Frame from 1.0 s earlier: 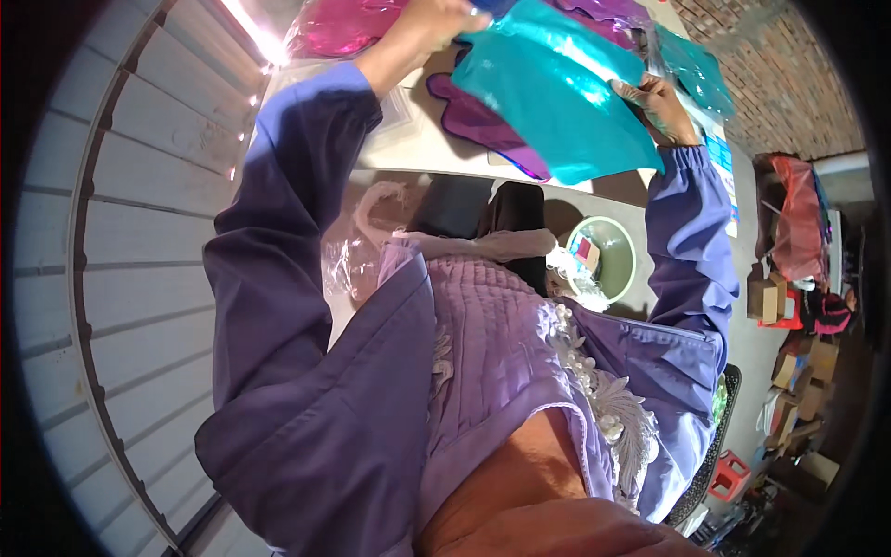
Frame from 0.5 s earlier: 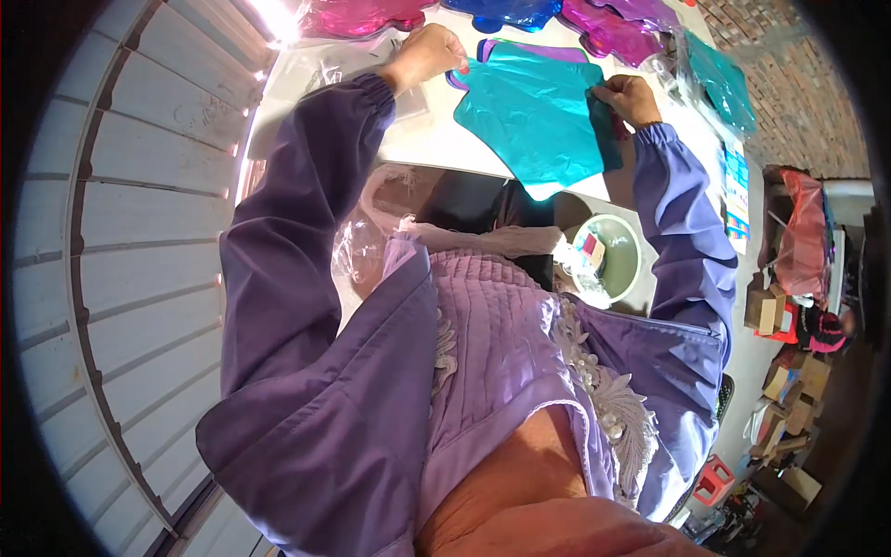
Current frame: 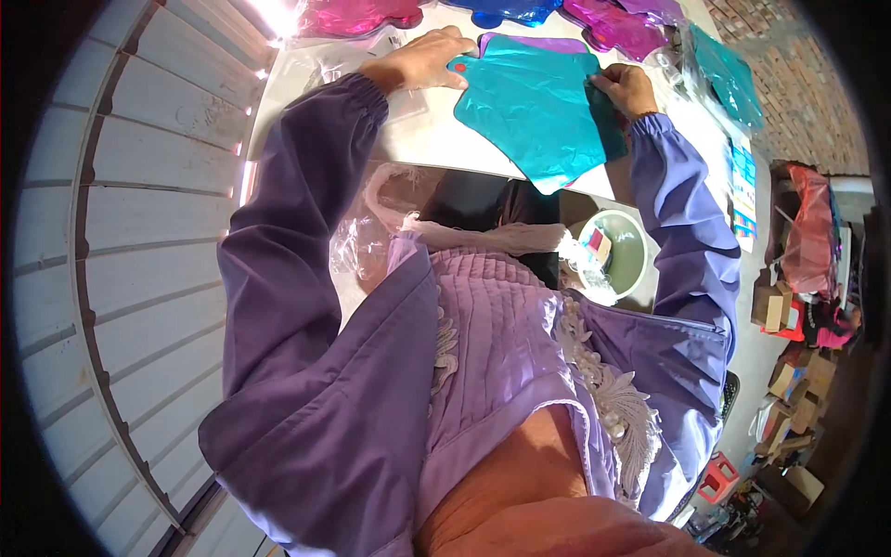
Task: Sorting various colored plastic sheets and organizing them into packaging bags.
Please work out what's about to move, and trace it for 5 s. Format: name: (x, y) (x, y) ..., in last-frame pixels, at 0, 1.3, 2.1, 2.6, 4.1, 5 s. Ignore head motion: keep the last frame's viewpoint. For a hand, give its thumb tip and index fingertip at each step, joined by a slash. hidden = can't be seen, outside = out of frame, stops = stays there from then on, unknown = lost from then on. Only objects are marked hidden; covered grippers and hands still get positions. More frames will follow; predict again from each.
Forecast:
teal foil balloon sheet: (536, 110) (544, 99) (540, 105) (540, 107) hidden (544, 86)
stack of purple foil balloon sheets: (536, 45) (609, 92) (603, 98) (602, 97) hidden (469, 101)
left hand: (461, 84)/(478, 49) (576, 40)/(576, 30) (572, 46)/(574, 42) (571, 50)/(577, 41) (513, 20)/(523, 18) (500, 30)/(507, 29)
right hand: (593, 77)/(601, 77) (573, 195)/(556, 167) (616, 139)/(623, 131) (616, 139)/(621, 135) unknown

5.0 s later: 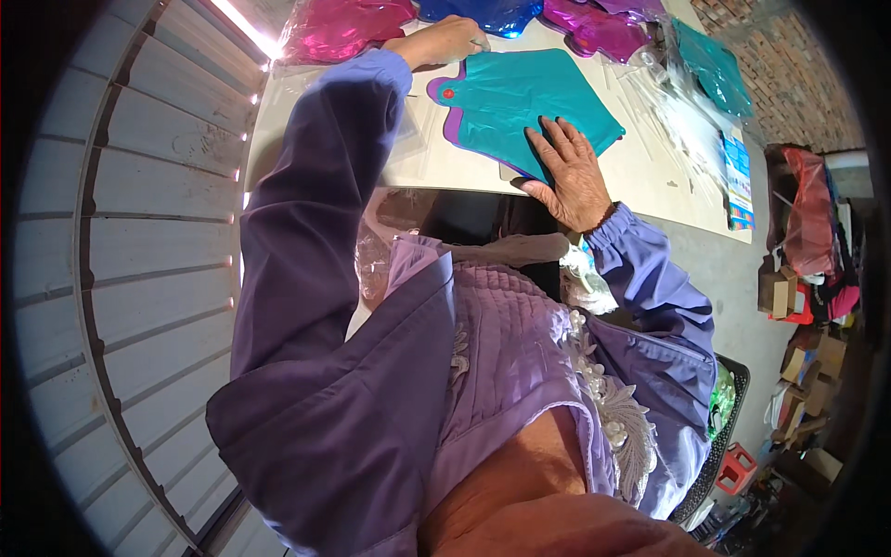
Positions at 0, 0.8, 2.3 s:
left hand: (481, 47)/(487, 45) (440, 41)/(448, 33) (431, 84)/(437, 74)
right hand: (522, 187)/(536, 130) (562, 161)/(587, 108) unknown

